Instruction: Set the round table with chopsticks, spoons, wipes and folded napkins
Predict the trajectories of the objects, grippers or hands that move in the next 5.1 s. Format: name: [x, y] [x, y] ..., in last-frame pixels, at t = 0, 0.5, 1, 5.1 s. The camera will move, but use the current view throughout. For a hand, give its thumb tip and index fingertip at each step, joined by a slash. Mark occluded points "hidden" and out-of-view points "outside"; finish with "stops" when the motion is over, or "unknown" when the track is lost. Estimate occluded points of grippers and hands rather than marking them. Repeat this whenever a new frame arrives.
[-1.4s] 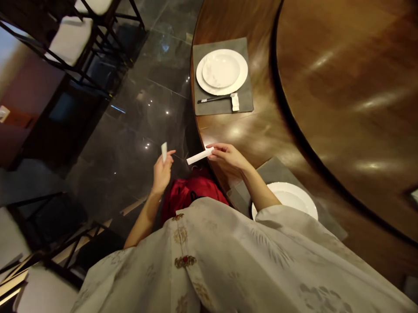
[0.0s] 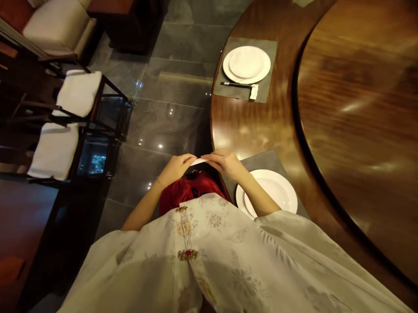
slim white paper packet: [198, 161] [237, 94] [235, 84] hidden
left hand: [196, 161]/[199, 162] [195, 100]/[197, 101] [204, 55]/[204, 64] [299, 115]/[291, 128]
right hand: [207, 165]/[201, 161] [228, 101]/[229, 102] [226, 84]/[228, 85] [296, 111]/[284, 114]

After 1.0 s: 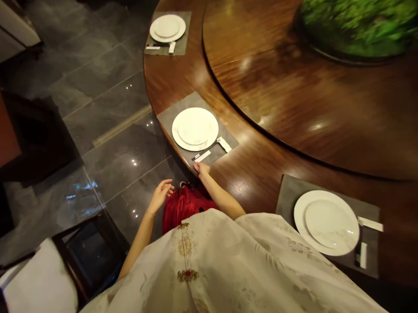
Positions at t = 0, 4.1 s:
left hand: [172, 184]/[173, 181] [324, 195]/[317, 196]
right hand: [196, 162]/[198, 163] [306, 181]/[295, 184]

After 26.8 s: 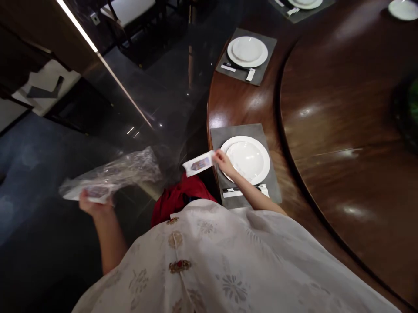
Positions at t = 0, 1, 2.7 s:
clear plastic bag of wipes: [108, 178] [167, 81] hidden
white wet wipe packet: [199, 163] [226, 132] hidden
left hand: [86, 192]/[91, 185] [147, 61]/[159, 65] unknown
right hand: [212, 155]/[215, 158] [236, 125]/[237, 126] outside/[251, 9]

